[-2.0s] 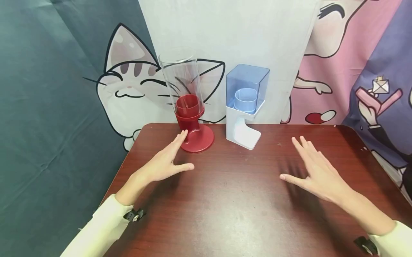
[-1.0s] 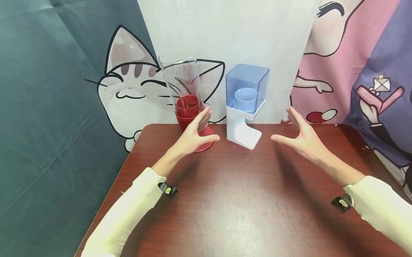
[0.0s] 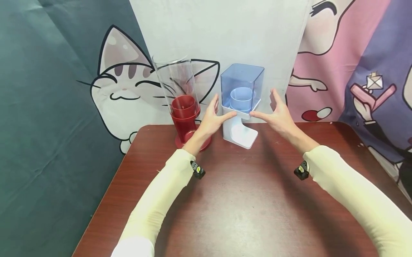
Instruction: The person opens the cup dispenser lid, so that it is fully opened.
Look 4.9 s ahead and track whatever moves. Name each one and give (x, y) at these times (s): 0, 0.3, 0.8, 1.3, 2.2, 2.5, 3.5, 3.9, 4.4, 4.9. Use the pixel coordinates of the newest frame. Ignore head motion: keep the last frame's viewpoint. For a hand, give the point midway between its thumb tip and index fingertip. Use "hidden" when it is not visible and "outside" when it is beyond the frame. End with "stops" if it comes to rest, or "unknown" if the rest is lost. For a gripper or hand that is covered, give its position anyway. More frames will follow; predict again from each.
translucent blue square lid: (242, 88) (242, 88) (242, 87) (241, 90) (235, 104) (233, 117) (233, 133) stops
white cup dispenser base: (239, 122) (239, 122) (239, 122) (239, 124) (234, 141) (235, 154) (233, 168) stops
left hand: (226, 102) (229, 103) (228, 105) (228, 106) (220, 124) (219, 137) (217, 155) (212, 155) (212, 146) (217, 147)
right hand: (263, 99) (259, 99) (249, 98) (248, 100) (250, 114) (249, 127) (249, 143) (250, 140) (255, 120) (245, 119)

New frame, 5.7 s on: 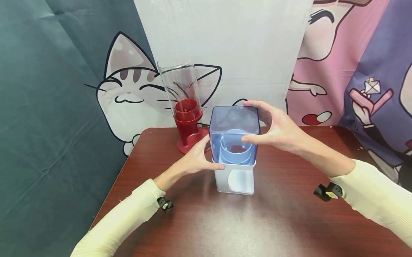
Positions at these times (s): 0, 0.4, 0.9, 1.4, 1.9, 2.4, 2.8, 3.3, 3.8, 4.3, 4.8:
translucent blue square lid: (234, 134) (235, 135) (235, 135) (235, 135) (236, 136) (236, 135) (236, 136) (238, 135) (237, 136) (238, 134) (244, 132)
right hand: (243, 122) (243, 123) (243, 122) (243, 124) (244, 124) (244, 122) (244, 124) (245, 122) (245, 124) (246, 121) (252, 117)

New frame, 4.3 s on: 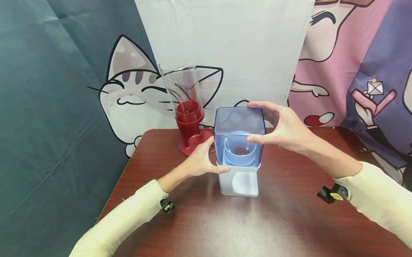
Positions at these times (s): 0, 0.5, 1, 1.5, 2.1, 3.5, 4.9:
translucent blue square lid: (239, 136) (246, 133) (254, 128) (271, 121) (291, 119) (293, 148) (288, 157)
right hand: (247, 122) (253, 118) (263, 111) (282, 105) (308, 104) (304, 137) (297, 147)

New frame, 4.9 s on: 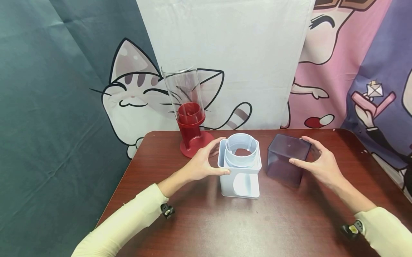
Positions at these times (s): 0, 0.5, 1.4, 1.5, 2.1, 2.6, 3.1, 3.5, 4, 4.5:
translucent blue square lid: (288, 158) (288, 159) (291, 155) (291, 155) (293, 151) stops
white cup dispenser base: (240, 170) (240, 170) (218, 156) (213, 154) (184, 151) (172, 151) (164, 150) (160, 150) (158, 150) (154, 149)
left hand: (228, 155) (228, 155) (204, 141) (198, 140) (168, 137) (156, 138) (149, 137) (145, 137) (141, 137) (136, 139)
right hand: (297, 149) (298, 149) (306, 148) (305, 148) (307, 145) stops

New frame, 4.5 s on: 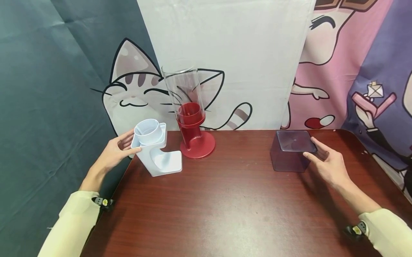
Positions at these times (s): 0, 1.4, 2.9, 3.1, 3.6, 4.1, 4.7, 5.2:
red cup dispenser with clear cover: (189, 113) (189, 113) (189, 113) (189, 113) (189, 112) (189, 111) (192, 112) (201, 114)
left hand: (136, 139) (121, 120) (172, 91) (175, 91) (178, 93) (180, 96) (183, 95) (193, 97)
right hand: (309, 145) (315, 140) (222, 104) (209, 108) (196, 111) (192, 113) (194, 112) (204, 115)

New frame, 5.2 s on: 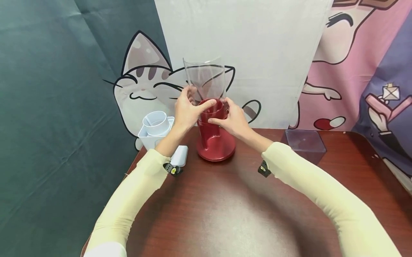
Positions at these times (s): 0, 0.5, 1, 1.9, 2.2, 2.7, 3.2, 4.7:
red cup dispenser with clear cover: (210, 109) (222, 118) (233, 130) (238, 141) (238, 141) (238, 142) (238, 142) (237, 139)
left hand: (204, 92) (214, 101) (224, 114) (227, 130) (226, 131) (215, 130) (221, 139) (230, 145)
right hand: (213, 111) (227, 120) (239, 133) (247, 145) (247, 146) (252, 147) (252, 158) (246, 147)

